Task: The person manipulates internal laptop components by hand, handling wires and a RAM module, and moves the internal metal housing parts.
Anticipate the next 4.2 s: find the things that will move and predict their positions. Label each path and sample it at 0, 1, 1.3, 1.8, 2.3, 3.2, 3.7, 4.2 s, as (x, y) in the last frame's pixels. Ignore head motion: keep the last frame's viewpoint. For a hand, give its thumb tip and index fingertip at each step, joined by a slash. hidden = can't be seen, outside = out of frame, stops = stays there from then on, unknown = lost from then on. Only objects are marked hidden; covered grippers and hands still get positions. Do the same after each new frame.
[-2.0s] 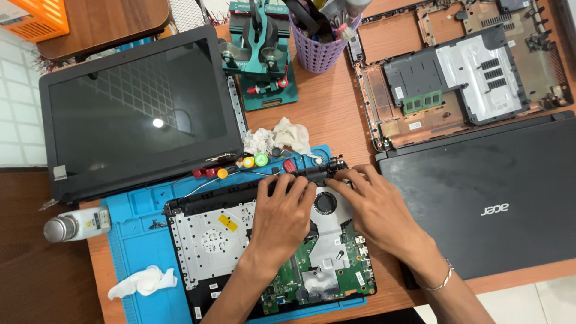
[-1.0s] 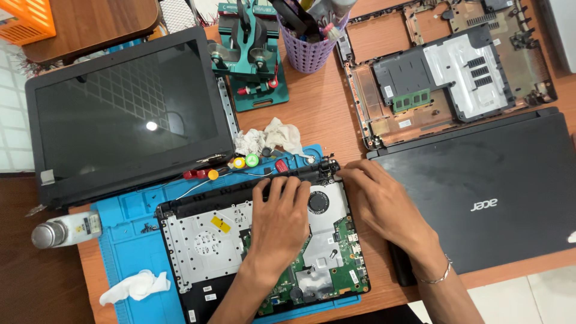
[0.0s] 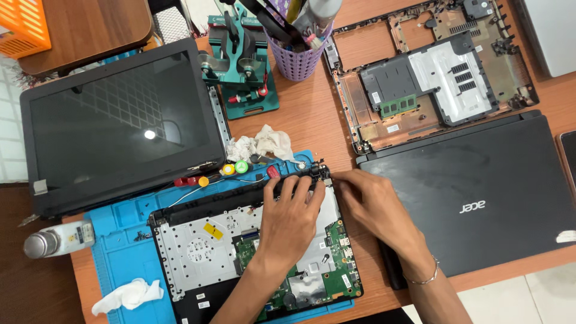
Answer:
black cable with white connector: hidden hidden (290, 191) (291, 190) (314, 184) (306, 187) (302, 188) (309, 187)
left hand: (311, 204)/(320, 181) (303, 212)/(321, 181) (281, 198)/(283, 186) (279, 201)/(282, 188) (300, 203)/(308, 184) (285, 208)/(296, 188) (277, 209)/(289, 191) (294, 207)/(302, 187)
right hand: (342, 186)/(335, 173) (331, 177)/(331, 170) (328, 177)/(334, 172) (322, 180)/(336, 174) (322, 179)/(334, 172) (322, 178)/(333, 173) (316, 182)/(334, 166) (315, 182)/(331, 169)

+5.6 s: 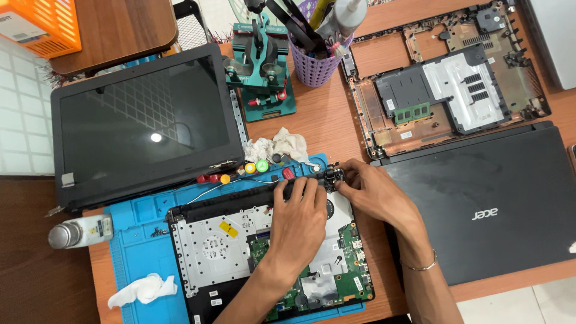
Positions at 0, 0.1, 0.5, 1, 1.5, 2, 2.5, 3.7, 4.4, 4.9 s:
black cable with white connector: hidden hidden (293, 197) (291, 198) (290, 198) (294, 200) (295, 199) (289, 200) (288, 201) (282, 204)
left hand: (322, 206)/(319, 190) (315, 207)/(317, 191) (271, 207)/(272, 194) (277, 210)/(277, 200) (275, 202)/(277, 195) (280, 229)/(287, 211) (291, 223)/(290, 206) (280, 206)/(279, 198) (277, 198)/(277, 193) (248, 212)/(250, 202)
right hand: (337, 185)/(342, 170) (335, 185)/(342, 172) (334, 189)/(332, 163) (317, 211)/(302, 194) (316, 211)/(300, 196) (313, 208)/(301, 194) (313, 208)/(301, 194) (316, 211)/(296, 195) (318, 214)/(294, 201) (319, 217)/(291, 204)

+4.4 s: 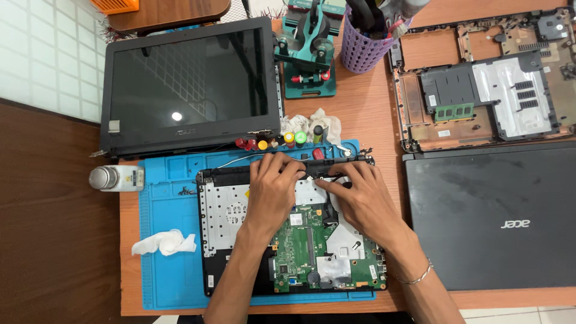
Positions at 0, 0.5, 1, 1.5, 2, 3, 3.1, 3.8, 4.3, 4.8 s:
black cable with white connector: (312, 179) (306, 181) (309, 183) (313, 186) (312, 189) (319, 193) stops
left hand: (302, 175)/(302, 170) (272, 182)/(276, 173) (298, 193)/(298, 184) (304, 200)/(304, 193) (307, 204)/(306, 196) (314, 204)/(314, 198) (312, 204)/(313, 199) (312, 203)/(312, 193) (318, 203)/(320, 194) (316, 199)/(319, 189)
right hand: (340, 197)/(318, 180) (340, 200)/(315, 182) (341, 195)/(328, 188) (339, 199)/(326, 186) (329, 210)/(326, 199) (321, 216)/(319, 203) (321, 215)/(320, 203) (323, 214)/(315, 203) (325, 216)/(317, 205) (322, 212)/(319, 201)

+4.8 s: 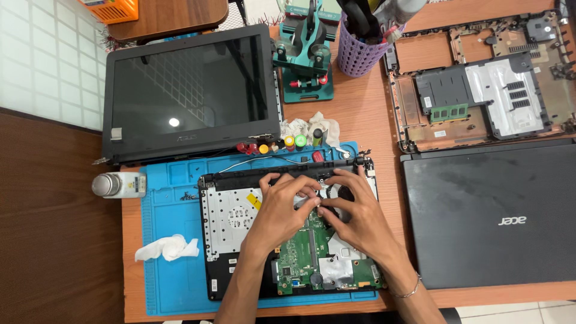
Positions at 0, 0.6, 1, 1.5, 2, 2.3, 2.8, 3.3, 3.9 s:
left hand: (316, 200)/(319, 191) (314, 203)/(319, 192) (312, 202)/(319, 187) (315, 202)/(320, 185) (315, 200)/(319, 188) (307, 201)/(311, 187) (304, 210)/(313, 193) (311, 207)/(314, 201) (310, 209)/(313, 201)

